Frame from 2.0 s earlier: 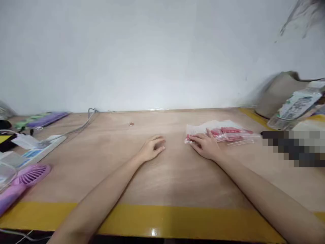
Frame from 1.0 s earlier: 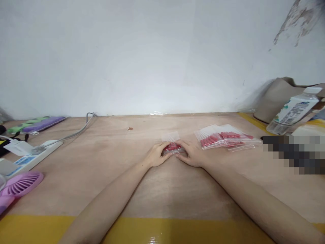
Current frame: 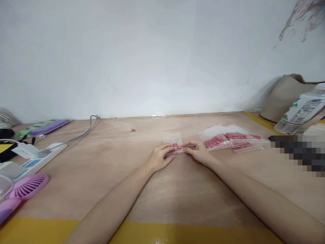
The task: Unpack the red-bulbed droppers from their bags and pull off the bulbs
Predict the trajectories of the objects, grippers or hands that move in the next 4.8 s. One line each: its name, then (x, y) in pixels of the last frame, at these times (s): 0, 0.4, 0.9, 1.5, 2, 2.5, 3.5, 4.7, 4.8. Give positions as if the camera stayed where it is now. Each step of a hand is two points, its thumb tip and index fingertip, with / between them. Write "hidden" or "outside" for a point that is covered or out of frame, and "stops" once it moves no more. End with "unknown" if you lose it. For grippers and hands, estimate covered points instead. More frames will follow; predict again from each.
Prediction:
clear zip bag: (173, 144) (173, 144) (173, 144) (172, 143) (172, 143) (175, 157) (173, 154) stops
left hand: (174, 156)/(176, 149) (174, 152)/(176, 153) (173, 152)/(172, 154) (177, 153)/(179, 152) (173, 149)/(175, 151) (167, 148)/(170, 142) (175, 160)/(178, 148) stops
right hand: (183, 148)/(181, 147) (181, 153)/(178, 152) (181, 151)/(181, 154) (179, 151)/(178, 153) (177, 154)/(176, 155) (187, 150)/(189, 154) (181, 155)/(180, 149) (183, 152)/(183, 148) (183, 153)/(183, 149)

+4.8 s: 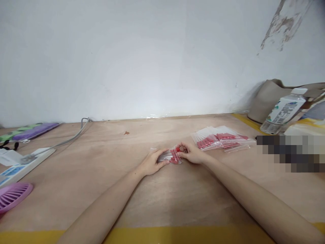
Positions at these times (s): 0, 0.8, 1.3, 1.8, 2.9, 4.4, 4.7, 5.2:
clear zip bag: (167, 156) (158, 147) (156, 144) (157, 145) (157, 157) (159, 160) (157, 158) (149, 152)
bunch of three red-bulbed droppers: (177, 149) (191, 131) (180, 140) (179, 145) (178, 142) stops
pair of red-bulbed droppers: hidden (159, 149) (156, 147) (157, 147) (160, 160) (166, 160) (169, 161) (168, 153)
left hand: (169, 162)/(170, 149) (159, 153)/(156, 146) (158, 148)/(158, 142) (158, 148)/(156, 142) (157, 162)/(161, 150) (158, 165)/(163, 151) (155, 162)/(158, 153) (148, 157)/(151, 152)
right hand: (177, 155)/(177, 151) (195, 129)/(196, 127) (183, 146)/(180, 145) (179, 152)/(177, 146) (170, 158)/(167, 157) (167, 166)/(166, 159) (172, 163)/(169, 159) (172, 155)/(169, 155)

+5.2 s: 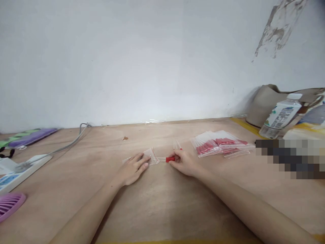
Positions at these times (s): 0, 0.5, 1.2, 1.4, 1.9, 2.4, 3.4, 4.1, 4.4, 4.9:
clear zip bag: (148, 158) (134, 166) (115, 160) stops
bunch of three red-bulbed droppers: (178, 146) (177, 148) (176, 151) (178, 151) (172, 147) stops
pair of red-bulbed droppers: (167, 159) (175, 154) (166, 150) (165, 151) (164, 147) stops
left hand: (147, 164)/(150, 158) (141, 158)/(144, 150) (162, 159)/(163, 148) (172, 160)/(171, 149) (167, 152)/(169, 149) (168, 152)/(166, 145) (163, 164)/(165, 159) (170, 168)/(165, 152) stops
right hand: (171, 162)/(169, 161) (173, 146)/(168, 144) (172, 158)/(172, 145) (179, 164)/(177, 146) (169, 152)/(168, 146) (172, 152)/(172, 142) (171, 164)/(168, 165) (172, 166)/(169, 159) (171, 162)/(164, 165) (170, 162)/(170, 165)

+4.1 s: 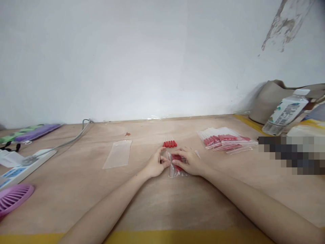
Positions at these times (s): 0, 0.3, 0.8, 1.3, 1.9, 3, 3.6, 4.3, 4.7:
bunch of three red-bulbed droppers: hidden hidden hidden hidden hidden (176, 164) (175, 164) (164, 160) (161, 159)
left hand: (172, 162)/(166, 148) (173, 162)/(167, 148) (172, 160)/(168, 147) (170, 158)/(168, 150) (164, 159)/(164, 164) (170, 162)/(172, 161) (173, 168)/(173, 165) (161, 163)/(164, 159) (162, 163)/(164, 158)
right hand: (174, 161)/(171, 154) (173, 157)/(166, 160) (172, 157)/(172, 160) (172, 156)/(169, 159) (173, 156)/(172, 160) (183, 165)/(183, 160) stops

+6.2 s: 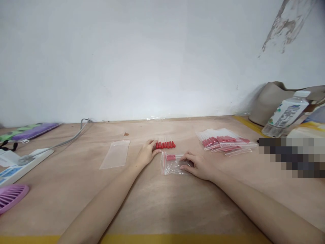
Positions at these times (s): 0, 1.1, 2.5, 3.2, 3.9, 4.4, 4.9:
pair of red-bulbed droppers: (173, 158) (173, 158) (167, 158) (134, 136) (152, 144) stops
left hand: (161, 150)/(160, 143) (168, 164)/(171, 158) (167, 162)/(166, 157) (138, 139)/(141, 138) (153, 149)/(153, 144) (167, 162)/(171, 153) (169, 173)/(173, 157)
right hand: (182, 167)/(181, 162) (182, 169)/(178, 157) stops

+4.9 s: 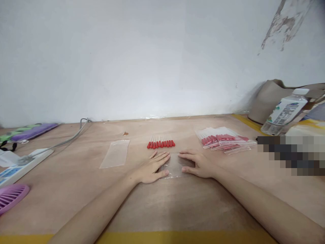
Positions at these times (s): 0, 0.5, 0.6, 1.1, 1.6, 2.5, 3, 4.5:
clear zip bag: (175, 166) (178, 171) (174, 173) (118, 141) (116, 147) stops
clear zip bag: hidden (222, 136) (220, 135) (205, 129) (161, 161) (162, 162) (161, 164) (164, 161)
left hand: (169, 172)/(173, 156) (166, 166)/(163, 160) (163, 169)/(160, 162) (117, 146)/(115, 143) (134, 148)/(134, 143) (174, 167)/(175, 156) (174, 161)/(177, 161) (166, 169)/(167, 152)
right hand: (183, 169)/(178, 155) (216, 138)/(220, 136) (219, 139)/(220, 138) (213, 135)/(206, 129) (173, 166)/(165, 167) (180, 164)/(180, 165) (180, 162)/(179, 165) (171, 164)/(170, 158)

